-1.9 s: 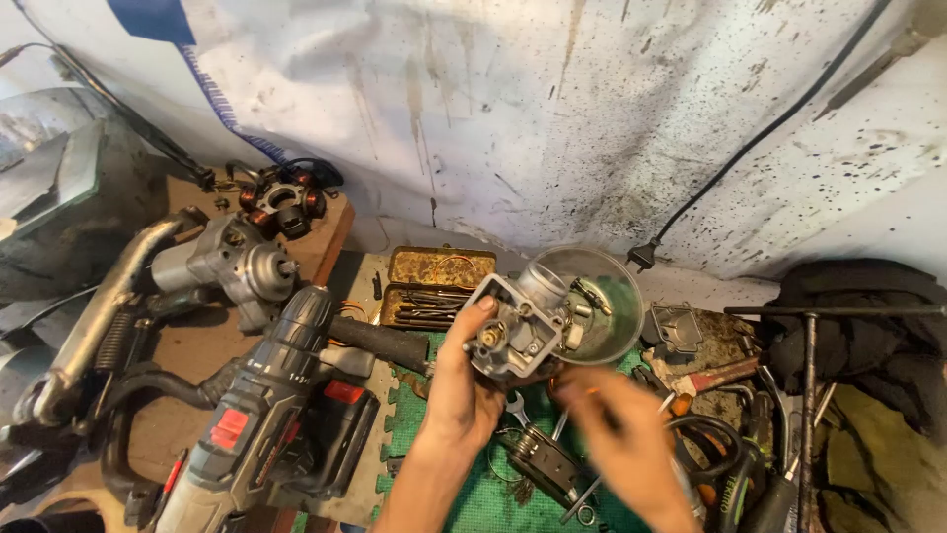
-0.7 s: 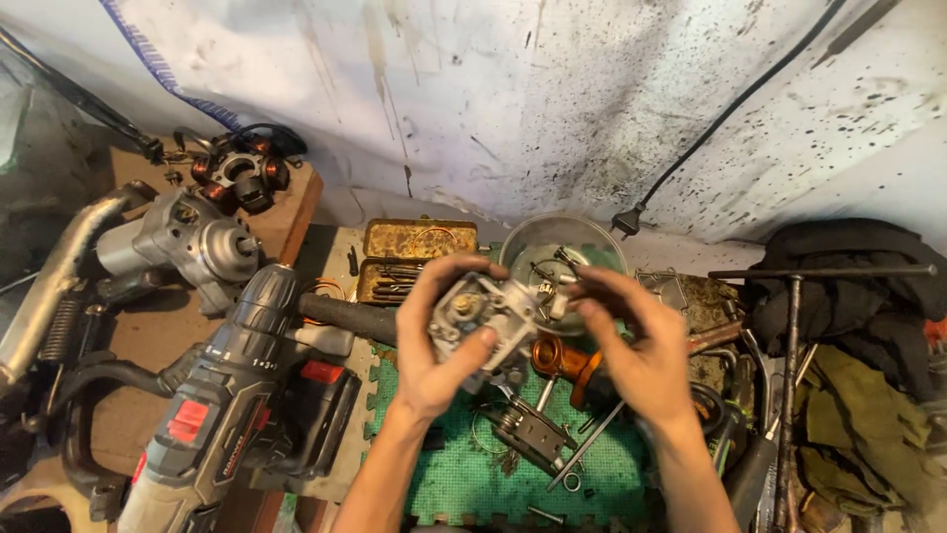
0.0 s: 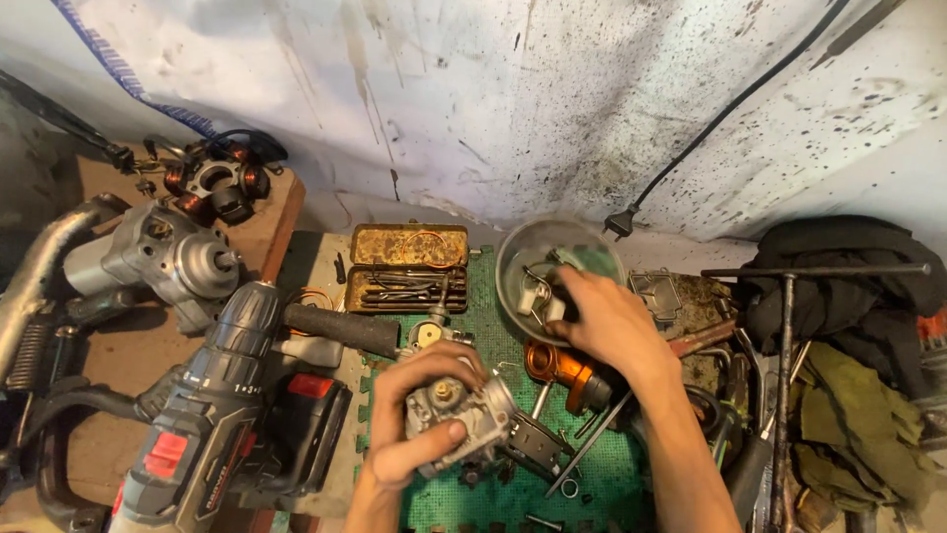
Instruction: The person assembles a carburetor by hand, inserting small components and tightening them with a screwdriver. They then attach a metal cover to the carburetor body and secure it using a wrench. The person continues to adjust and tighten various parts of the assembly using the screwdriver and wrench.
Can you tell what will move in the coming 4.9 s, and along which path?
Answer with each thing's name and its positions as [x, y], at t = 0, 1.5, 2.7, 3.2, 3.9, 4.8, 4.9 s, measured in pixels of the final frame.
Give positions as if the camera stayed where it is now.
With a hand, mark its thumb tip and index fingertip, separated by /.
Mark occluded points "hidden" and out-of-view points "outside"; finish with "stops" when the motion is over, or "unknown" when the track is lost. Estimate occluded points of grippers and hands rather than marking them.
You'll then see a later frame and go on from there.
grey metal carburetor body: [459, 423] [521, 393] [465, 413] [481, 395] [512, 378] [508, 420] [509, 416]
white plastic carburetor float: [550, 301] [545, 382] [468, 386] [481, 364] [518, 345] [505, 396] [509, 393]
left hand: [450, 436]/[475, 383] [501, 389]/[488, 321] [426, 370]/[443, 338] [438, 346]/[484, 326] [463, 333]/[521, 305] [478, 391]/[512, 372] [489, 373]/[515, 368]
right hand: [559, 328]/[560, 279] [593, 381]/[550, 327] [618, 274]/[626, 246] [543, 328]/[537, 311] [544, 312]/[541, 298] [567, 298]/[549, 274] [567, 300]/[538, 282]

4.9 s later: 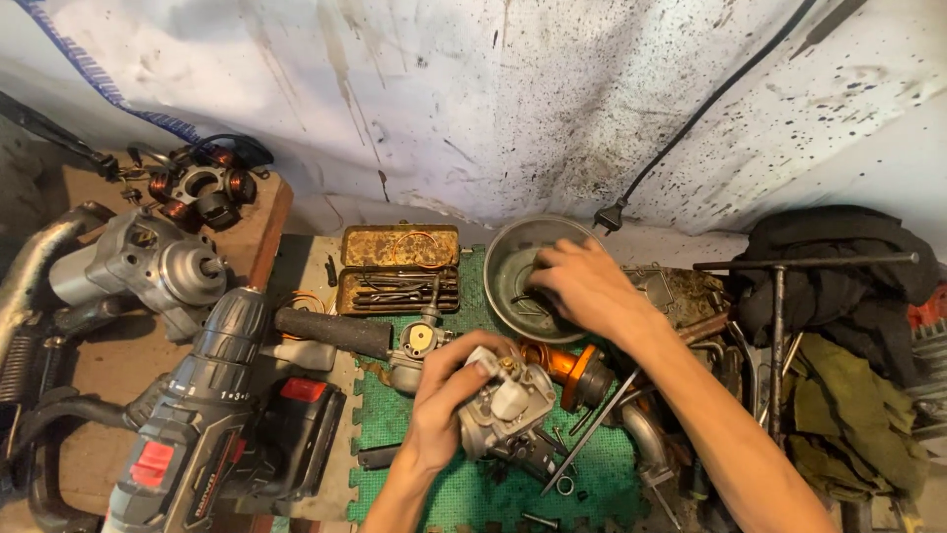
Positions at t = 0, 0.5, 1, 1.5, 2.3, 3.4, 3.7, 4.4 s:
grey metal carburetor body: [503, 410] [512, 382] [511, 369] [503, 370] [509, 329] [500, 355] [495, 357] [493, 360]
white plastic carburetor float: [503, 388] [518, 363] [510, 401] [505, 405] [511, 306] [522, 397] [519, 400] [511, 403]
tiny float needle valve: hidden hidden [540, 418] [551, 429] [544, 309] [547, 430] [545, 434] [538, 435]
left hand: [483, 368]/[509, 363] [499, 350]/[502, 342] [501, 418]/[495, 350] [496, 416]/[487, 351] [524, 304]/[501, 300] [503, 418]/[482, 342] [497, 423]/[479, 346] [488, 428]/[467, 353]
right hand: [563, 297]/[534, 279] [556, 285]/[539, 263] [554, 435]/[556, 417] [561, 428]/[563, 414] [556, 315]/[570, 309] [540, 437]/[586, 452] [532, 444]/[577, 459] [527, 440]/[563, 434]

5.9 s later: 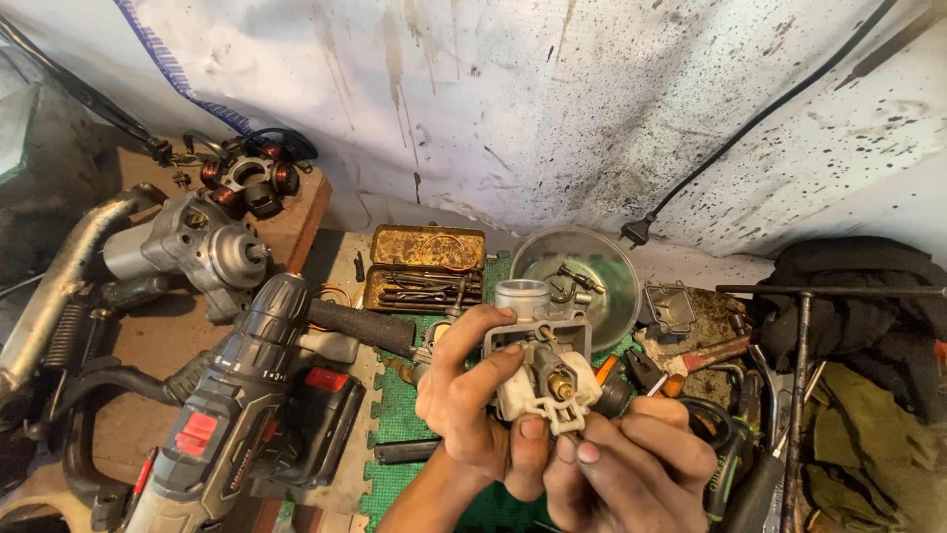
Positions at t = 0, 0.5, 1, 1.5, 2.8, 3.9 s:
grey metal carburetor body: [539, 355] [542, 361] [529, 362] [528, 367] [532, 369] [555, 419]
white plastic carburetor float: [550, 392] [553, 400] [543, 408] [546, 414] [548, 416] [569, 375]
left hand: [527, 409]/[506, 341] [550, 416]/[517, 352] [542, 423]/[505, 364] [546, 430]/[501, 374] [538, 437]/[502, 379] [551, 353]/[556, 349]
right hand: [559, 435]/[587, 437] [560, 446]/[585, 449] [562, 443]/[601, 431] [588, 444]/[636, 425] [579, 453]/[637, 454] [603, 415]/[570, 337]

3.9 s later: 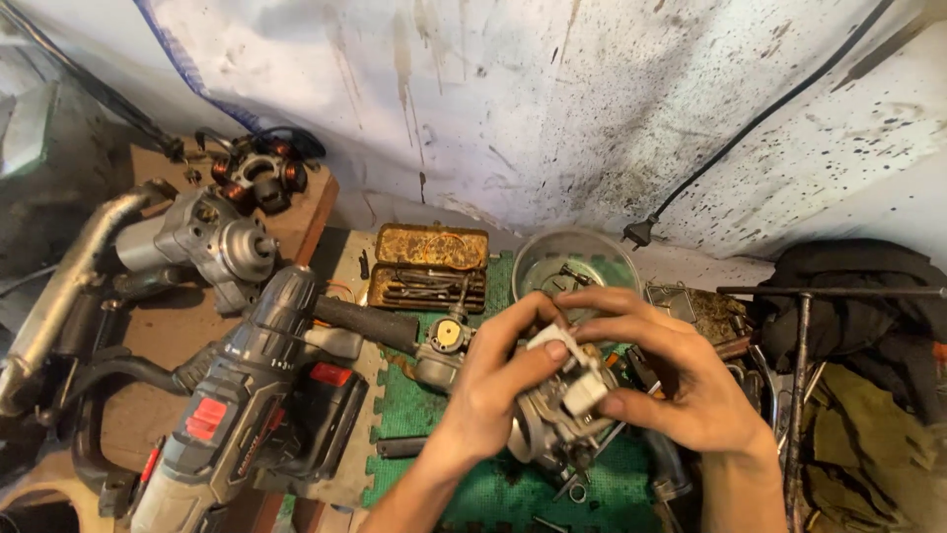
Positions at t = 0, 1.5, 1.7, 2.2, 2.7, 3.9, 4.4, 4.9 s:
grey metal carburetor body: [556, 415] [548, 418] [550, 419] [551, 415] [476, 371] [540, 400] [543, 393] [492, 371]
white plastic carburetor float: [571, 372] [580, 384] [585, 387] [579, 376] [475, 341] [544, 356] [549, 349] [485, 323]
left hand: [553, 349]/[558, 346] [559, 353]/[555, 319] [561, 353]/[557, 322] [544, 356]/[557, 311] [435, 331]/[460, 279] [501, 334]/[537, 299] [503, 328]/[543, 300] [444, 309]/[484, 285]
right hand: [604, 410]/[572, 334] [620, 421]/[585, 367] [628, 426]/[582, 378] [604, 415]/[580, 350] [616, 298]/[617, 274] [554, 335]/[569, 313] [569, 325]/[549, 301] [576, 332]/[574, 312]

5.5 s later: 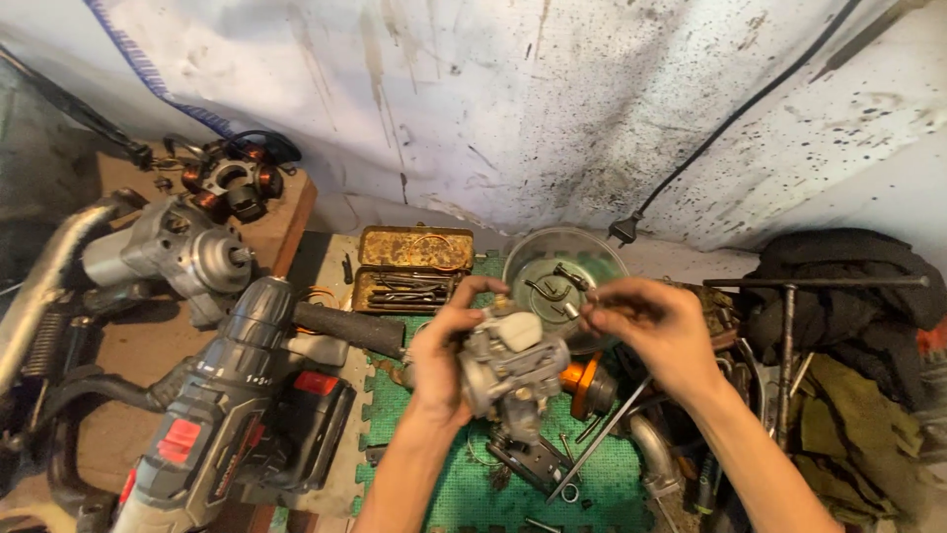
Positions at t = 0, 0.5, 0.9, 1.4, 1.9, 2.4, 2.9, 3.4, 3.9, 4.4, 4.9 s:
grey metal carburetor body: [512, 370] [526, 350] [522, 351] [508, 340] [515, 342] [503, 336] [510, 345] [519, 350] [527, 353] [529, 352] [465, 350]
white plastic carburetor float: [515, 326] [530, 319] [526, 319] [512, 318] [524, 329] [507, 320] [519, 330] [527, 341] [536, 341] [537, 345] [456, 316]
thin metal float hinge pin: [586, 299] [550, 347] [545, 347] [539, 360] [550, 368] [541, 368] [550, 378] [542, 387] hidden hidden hidden
left hand: [473, 311]/[504, 286] [510, 320]/[498, 274] [508, 322]/[490, 273] [503, 331]/[472, 272] [518, 351]/[510, 295] [499, 343]/[491, 285] [509, 355]/[503, 292] [512, 367]/[500, 292] [496, 360]/[506, 288] [507, 364]/[501, 287] [409, 311]/[437, 268]
right hand: [595, 322]/[591, 299] [567, 360]/[584, 333] [562, 364]/[591, 333] [554, 366]/[580, 335] [561, 373]/[581, 348] [546, 413]/[557, 371] [560, 393]/[566, 369] [545, 387]/[564, 375] [568, 387]/[599, 328] [553, 382]/[585, 303] [621, 338]/[629, 318]

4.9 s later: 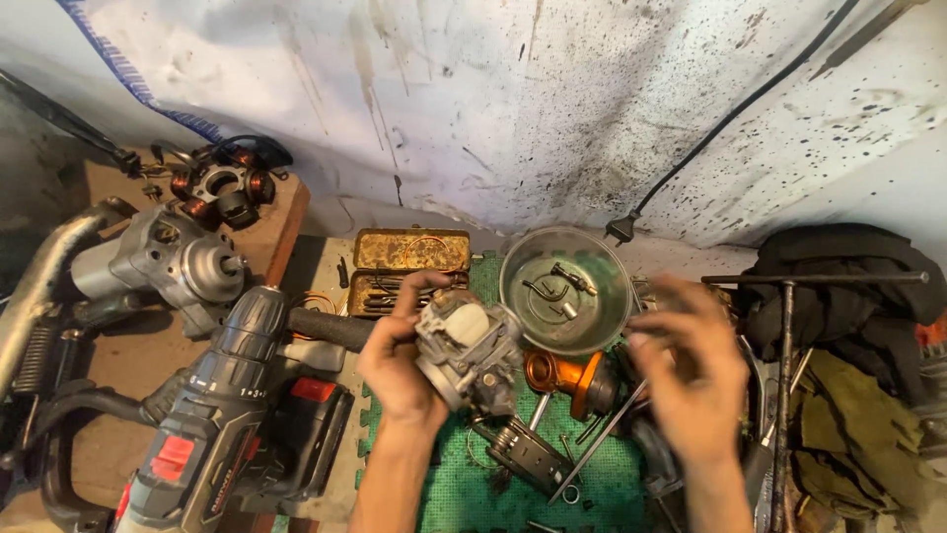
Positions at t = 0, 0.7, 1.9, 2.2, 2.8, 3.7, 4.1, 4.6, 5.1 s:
grey metal carburetor body: [468, 355] [531, 368] [493, 366] [467, 369] [493, 410] [501, 410] [529, 390] [539, 389] [508, 391]
white plastic carburetor float: [459, 321] [534, 351] [479, 332] [448, 335] [492, 384] [496, 383] [543, 360] [544, 350] [502, 363]
left hand: [411, 317]/[439, 273] [488, 341]/[494, 283] [476, 360]/[476, 293] [424, 353]/[445, 299] [465, 416]/[500, 347] [478, 420]/[501, 346] [540, 395]/[507, 318] [537, 378]/[507, 303] [472, 407]/[506, 309]
right hand: [627, 342]/[634, 321] [528, 433]/[585, 321] [545, 413]/[586, 322] [637, 289]/[645, 260] [587, 293]/[590, 255] [564, 293]/[569, 267] [568, 306]/[565, 284] [577, 413]/[575, 342] [627, 352]/[636, 329]

